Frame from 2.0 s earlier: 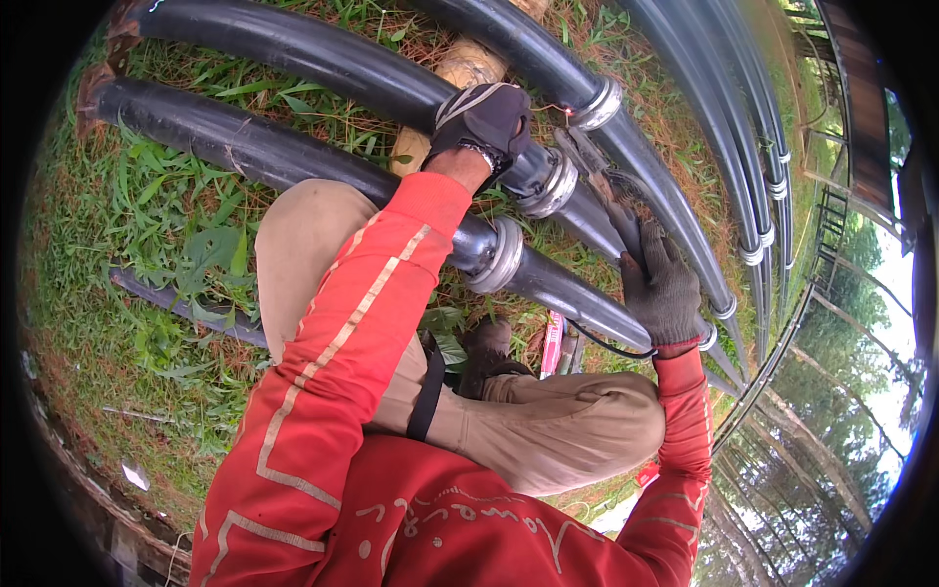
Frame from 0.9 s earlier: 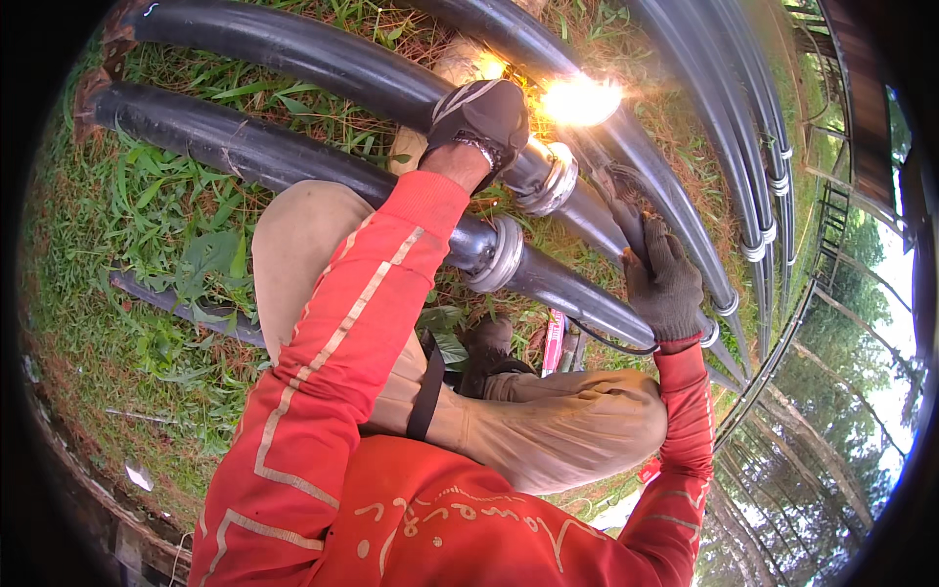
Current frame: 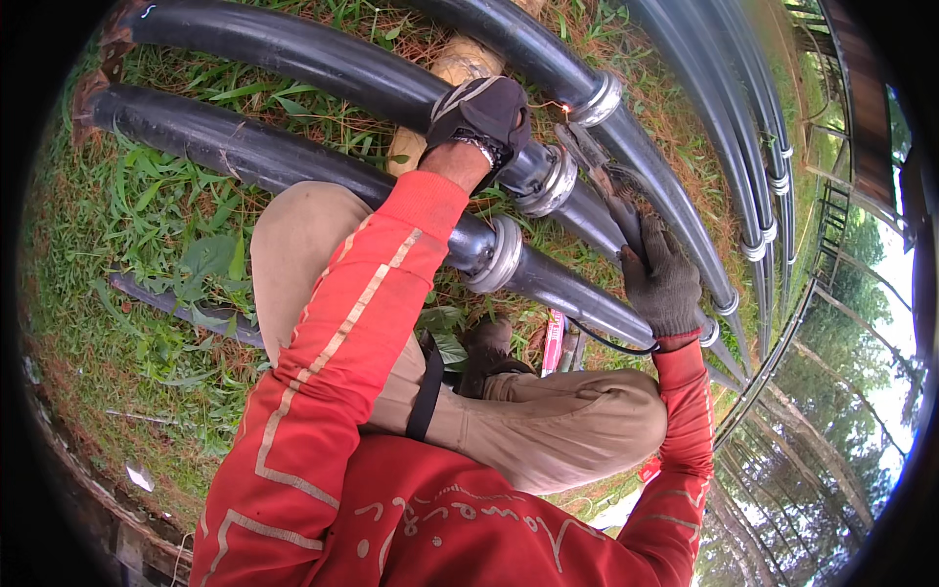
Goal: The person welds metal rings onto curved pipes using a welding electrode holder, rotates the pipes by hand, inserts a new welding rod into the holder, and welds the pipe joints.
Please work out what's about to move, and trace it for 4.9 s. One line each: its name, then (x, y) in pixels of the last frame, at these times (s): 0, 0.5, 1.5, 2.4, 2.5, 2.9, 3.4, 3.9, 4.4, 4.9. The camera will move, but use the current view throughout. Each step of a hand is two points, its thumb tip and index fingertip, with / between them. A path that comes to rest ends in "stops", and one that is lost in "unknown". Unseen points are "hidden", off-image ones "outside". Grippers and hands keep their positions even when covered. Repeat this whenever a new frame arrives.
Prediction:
welding electrode holder: (612, 198) (633, 190) (616, 199) stops

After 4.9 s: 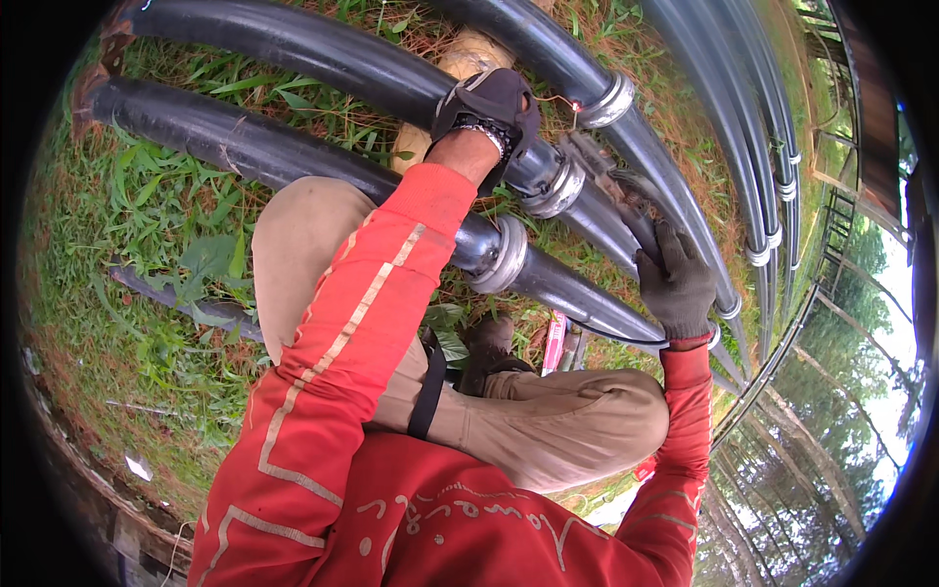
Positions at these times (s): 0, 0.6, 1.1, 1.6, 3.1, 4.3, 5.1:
welding electrode holder: (622, 201) (642, 187) (630, 197) (625, 199) (625, 197) (630, 200) (667, 179)
thin welding rod: (553, 98) (556, 100) (556, 99) (557, 99) hidden hidden (576, 89)
left hand: (528, 99)/(515, 97) (527, 101)/(519, 103) (526, 103)/(514, 101) (530, 99)/(520, 98) (523, 102)/(513, 102) (522, 107)/(517, 94) (557, 94)/(546, 95)
right hand: (648, 251)/(660, 220) (649, 249)/(659, 222) (645, 261)/(659, 240) (647, 261)/(667, 228) (644, 251)/(660, 221) (643, 252)/(660, 219) (671, 249)/(692, 223)

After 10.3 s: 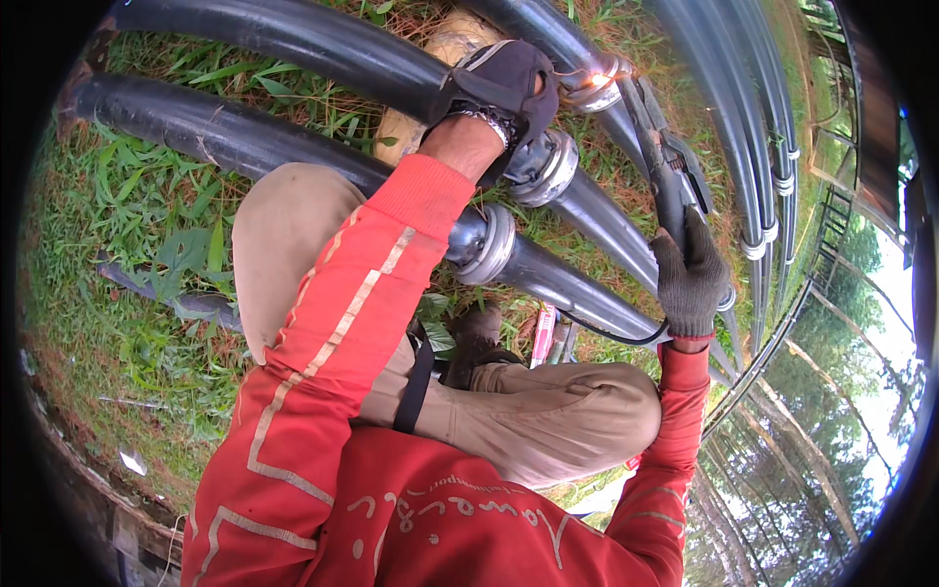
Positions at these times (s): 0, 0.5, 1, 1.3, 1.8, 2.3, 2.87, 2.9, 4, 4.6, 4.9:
welding electrode holder: (660, 166) (657, 167) (652, 163) (671, 158) (675, 162) (684, 172) (710, 187) (713, 189) (730, 176) (672, 115) (669, 113)
left hand: (547, 76)/(535, 83) (548, 80)/(535, 81) (543, 80)/(530, 82) (556, 65)/(541, 73) (554, 61)/(547, 71) (567, 58)/(559, 70) (570, 32)/(556, 25) (572, 30)/(559, 22) (583, 44)/(554, 44) (586, 46)/(562, 48) (585, 44)/(563, 48)
right hand: (663, 236)/(685, 211) (659, 236)/(683, 211) (659, 235)/(683, 210) (673, 231)/(694, 208) (675, 236)/(696, 213) (679, 247)/(696, 229) (699, 262)/(717, 239) (703, 263)/(719, 241) (719, 258)/(736, 238) (684, 186)/(697, 163) (681, 183)/(693, 160)

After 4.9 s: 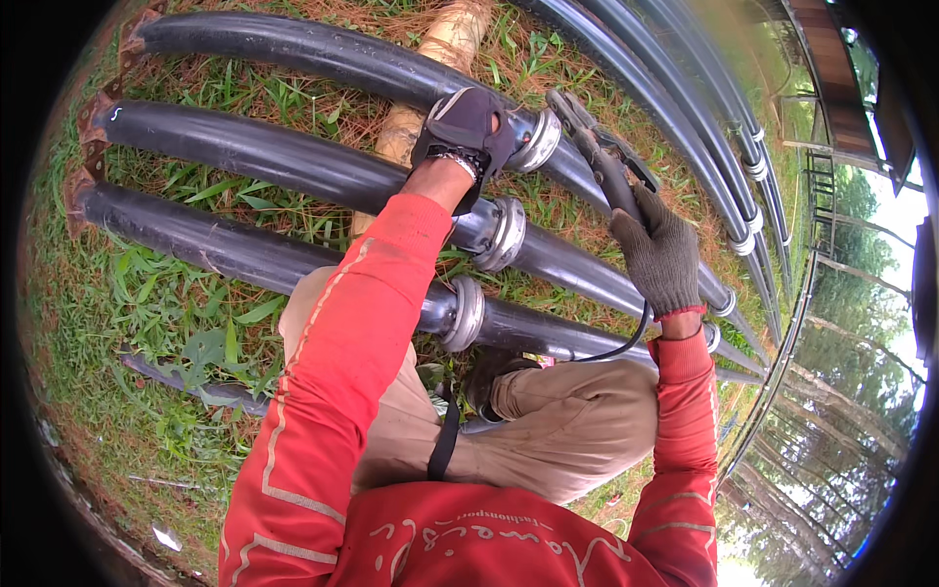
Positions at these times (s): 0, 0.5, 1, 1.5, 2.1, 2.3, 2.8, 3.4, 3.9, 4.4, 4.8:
left hand: (505, 111)/(491, 118) (507, 111)/(494, 119) (499, 119)/(486, 123) (496, 109)/(485, 116) (507, 106)/(488, 111) (510, 106)/(491, 114) (505, 107)/(485, 119) (504, 102)/(487, 99) (508, 104)/(489, 119) stops

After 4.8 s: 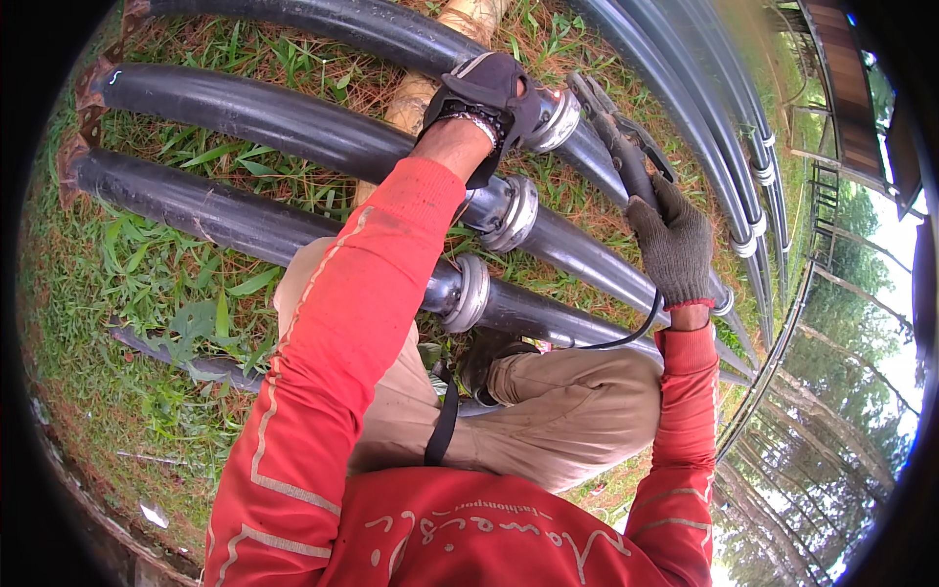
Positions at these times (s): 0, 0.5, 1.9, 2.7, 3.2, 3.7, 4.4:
welding electrode holder: (619, 141) (631, 166) (559, 227) (558, 218) (556, 214) (562, 214) (554, 213)
left hand: (525, 76)/(506, 85) (511, 73)/(504, 76) (542, 164)/(527, 150) (548, 166)/(531, 160) (537, 173)/(521, 170) (540, 167)/(527, 165) (543, 183)/(524, 177)
right hand: (635, 205)/(648, 185) (633, 205)/(644, 180) (516, 267)/(506, 259) (525, 266)/(529, 253) stops

